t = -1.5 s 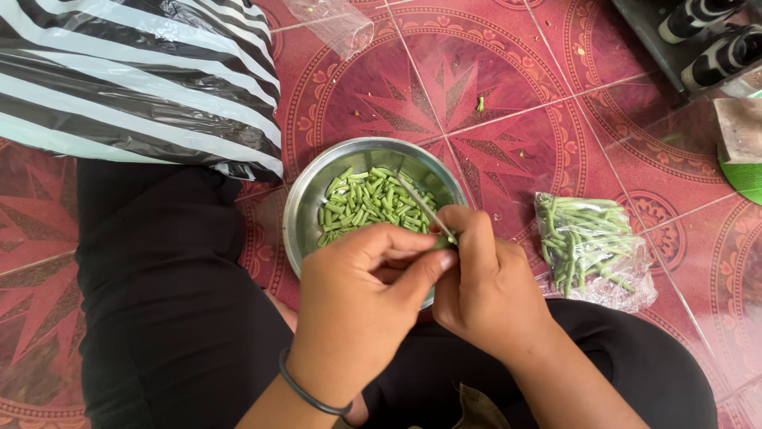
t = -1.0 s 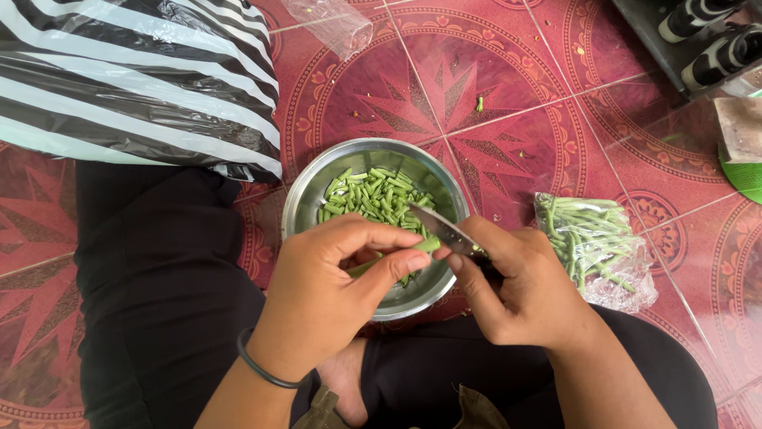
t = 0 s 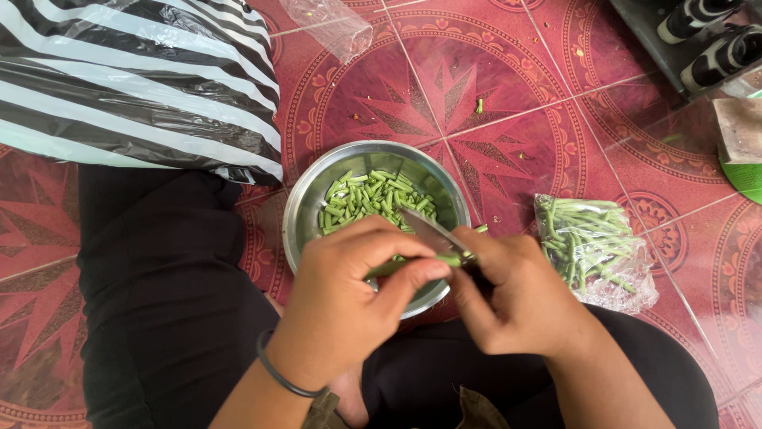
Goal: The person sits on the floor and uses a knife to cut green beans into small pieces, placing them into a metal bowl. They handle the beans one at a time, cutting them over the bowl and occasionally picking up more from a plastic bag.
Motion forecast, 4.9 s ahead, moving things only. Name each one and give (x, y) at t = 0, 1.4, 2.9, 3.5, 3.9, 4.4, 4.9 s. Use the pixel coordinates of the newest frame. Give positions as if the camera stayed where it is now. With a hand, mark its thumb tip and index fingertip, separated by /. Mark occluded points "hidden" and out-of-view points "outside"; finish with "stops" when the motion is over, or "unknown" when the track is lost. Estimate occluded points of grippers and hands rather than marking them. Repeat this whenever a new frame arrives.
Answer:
kitchen knife: (452, 248) (452, 225) (458, 252) (449, 249) (484, 222) (453, 227) (468, 235)
small bunch of green beans: (412, 262) (410, 259) (409, 254) (417, 256) (405, 230) (420, 255) (408, 235)
left hand: (440, 270)/(430, 256) (439, 254)/(430, 246) (429, 262)/(425, 229) (446, 266)/(423, 205) (408, 241)/(400, 224) (442, 253)/(435, 238) (422, 244)/(416, 221)
right hand: (457, 277)/(440, 249) (446, 252)/(459, 222) (460, 275)/(448, 264) (449, 277)/(446, 253) (466, 235)/(480, 192) (439, 251)/(455, 215) (450, 252)/(449, 218)

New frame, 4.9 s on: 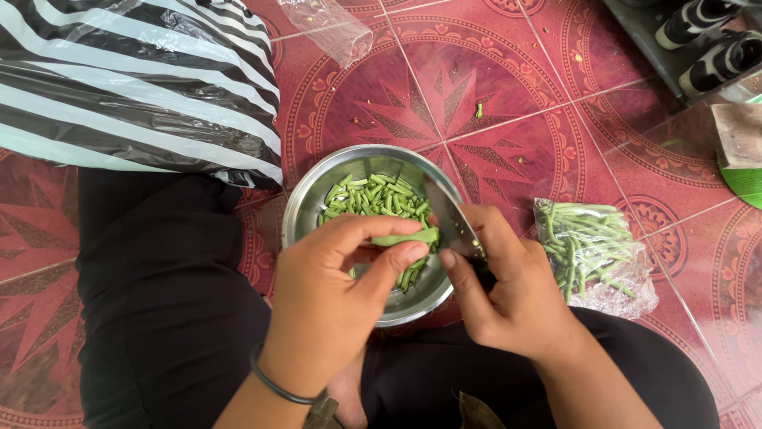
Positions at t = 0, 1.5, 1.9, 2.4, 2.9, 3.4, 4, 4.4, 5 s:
kitchen knife: (466, 238) (463, 235) (439, 239) (447, 232) (461, 233) (472, 233) (453, 260) (454, 251) (506, 197)
small bunch of green beans: (406, 238) (424, 243) (420, 236) (430, 238) (432, 248) (429, 239) (439, 268) (447, 266) hidden
left hand: (420, 247)/(414, 224) (420, 254)/(422, 231) (421, 250)/(416, 239) (432, 248)/(422, 235) (436, 259)/(432, 242) (419, 251)/(424, 232) (425, 276)/(423, 262) (445, 278)/(434, 266) (414, 235)/(408, 204)
right hand: (448, 255)/(447, 221) (448, 254)/(458, 224) (434, 250)/(435, 211) (437, 254)/(447, 209) (445, 256)/(459, 225) (445, 246)/(477, 198) (441, 287)/(441, 261) (445, 290)/(447, 248) (490, 213)/(493, 181)

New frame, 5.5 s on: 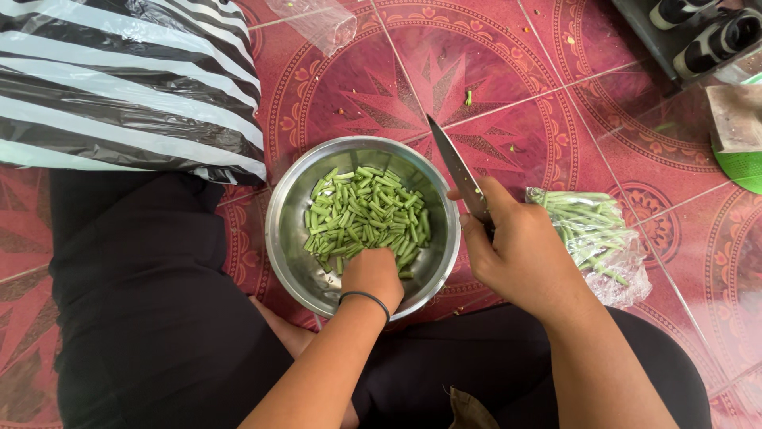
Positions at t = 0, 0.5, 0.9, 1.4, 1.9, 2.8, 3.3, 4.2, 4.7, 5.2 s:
kitchen knife: (474, 197) (457, 204) (434, 216) (433, 241) (442, 250) (438, 254) (435, 250) (425, 222) (457, 219) (446, 232)
small bunch of green beans: hidden (393, 239) (375, 215) (353, 231) (350, 241) (356, 246) (376, 248) (404, 227) (410, 258) (366, 235)
left hand: (391, 278)/(389, 272) (372, 249)/(372, 235) (387, 228)/(374, 210) (384, 246)/(373, 227) (377, 258)/(365, 241) (384, 267)/(371, 253) (407, 269)/(387, 249) (409, 242)/(407, 227) (439, 257)/(428, 237) (392, 238)/(394, 214)
right hand: (470, 221)/(459, 195) (441, 236)/(436, 195) (428, 238)/(430, 234) (439, 261)/(440, 264) (460, 268)/(452, 271) (453, 278)/(447, 276) (445, 278)/(435, 264) (439, 239)/(417, 184) (430, 242)/(461, 207) (434, 250)/(431, 223)

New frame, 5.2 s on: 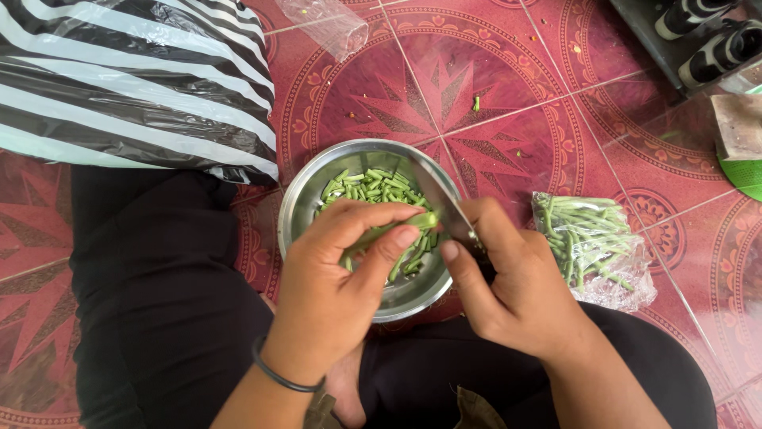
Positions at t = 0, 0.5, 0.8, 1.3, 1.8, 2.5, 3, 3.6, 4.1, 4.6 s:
kitchen knife: (462, 230) (452, 237) (450, 233) (483, 220) (441, 227) (466, 220) (453, 238) (459, 238) (445, 232) (456, 227)
small bunch of green beans: (387, 230) (382, 227) (408, 241) (392, 225) (409, 259) (401, 240) (384, 228) (406, 247) (394, 247) (411, 259)
left hand: (411, 233)/(414, 210) (402, 235)/(404, 214) (427, 249)/(419, 232) (410, 231)/(404, 210) (438, 241)/(426, 234) (433, 236)/(421, 220) (411, 236)/(408, 213) (435, 260)/(425, 237) (429, 240)/(411, 230) (451, 250)/(433, 240)
right hand: (450, 247)/(448, 221) (450, 260)/(446, 256) (446, 260)/(450, 257) (470, 230)/(484, 186) (424, 247)/(443, 207) (451, 236)/(468, 198) (447, 261)/(439, 246) (447, 270)/(452, 255) (441, 248)/(437, 196) (438, 251)/(461, 217)

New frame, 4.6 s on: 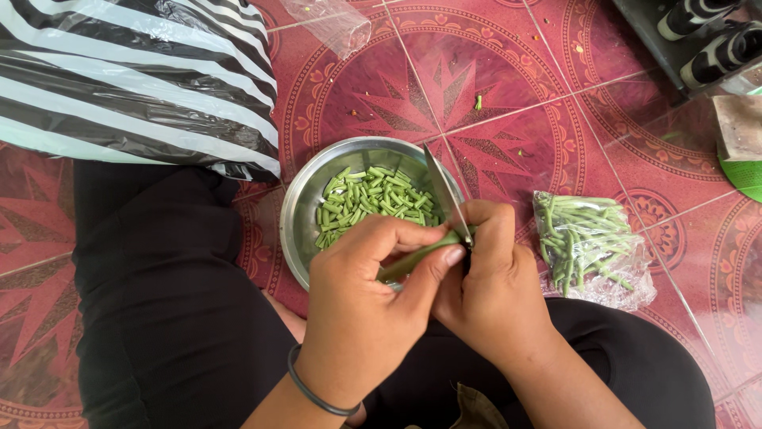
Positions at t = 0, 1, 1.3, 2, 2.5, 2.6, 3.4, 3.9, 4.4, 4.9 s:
kitchen knife: (460, 225) (455, 250) (457, 253) (454, 245) (451, 231) (444, 229) (457, 227) (466, 228) (459, 239) (456, 235)
small bunch of green beans: (416, 256) (404, 245) (411, 249) (425, 250) (412, 219) (410, 232) (444, 234) (412, 227) (417, 241) (439, 246)
left hand: (455, 248)/(437, 238) (425, 259)/(417, 242) (427, 262)/(418, 248) (447, 268)/(430, 244) (421, 229)/(412, 213) (429, 234)/(416, 222) (449, 247)/(443, 232) (420, 242)/(419, 215) (426, 259)/(421, 236) (446, 262)/(425, 208)
right hand: (441, 249)/(465, 215) (446, 271)/(445, 262) (449, 275)/(446, 263) (451, 278)/(431, 233) (449, 242)/(451, 182) (446, 244)/(441, 183) (449, 241)/(464, 216) (456, 248)/(445, 238) (455, 263)/(450, 259) (454, 267)/(436, 247)

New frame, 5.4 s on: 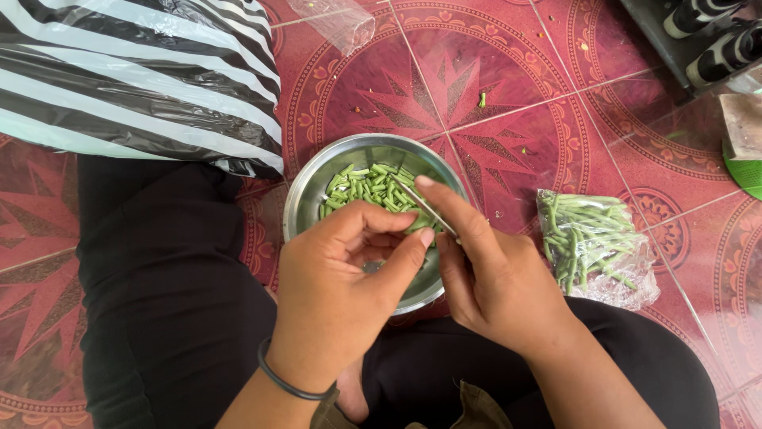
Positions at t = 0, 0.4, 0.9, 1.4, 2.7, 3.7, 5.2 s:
kitchen knife: (446, 226) (452, 225) (455, 219) (455, 241) (502, 196) (505, 196) (472, 245)
small bunch of green beans: (420, 223) (435, 236) (455, 242) (421, 237) hidden hidden hidden
long green bean: hidden hidden hidden hidden hidden (430, 226) (414, 238)
left hand: (423, 238)/(414, 223) (436, 247)/(425, 234) (451, 253)/(444, 240) (413, 246)/(416, 226) (403, 261)/(398, 260) (417, 247)/(411, 229) (430, 250)/(425, 226)
right hand: (442, 245)/(435, 182) (438, 242)/(451, 206) (432, 255)/(458, 210) (445, 263)/(442, 242) (484, 212)/(481, 194) (466, 201)/(472, 205) (458, 263)/(453, 245)

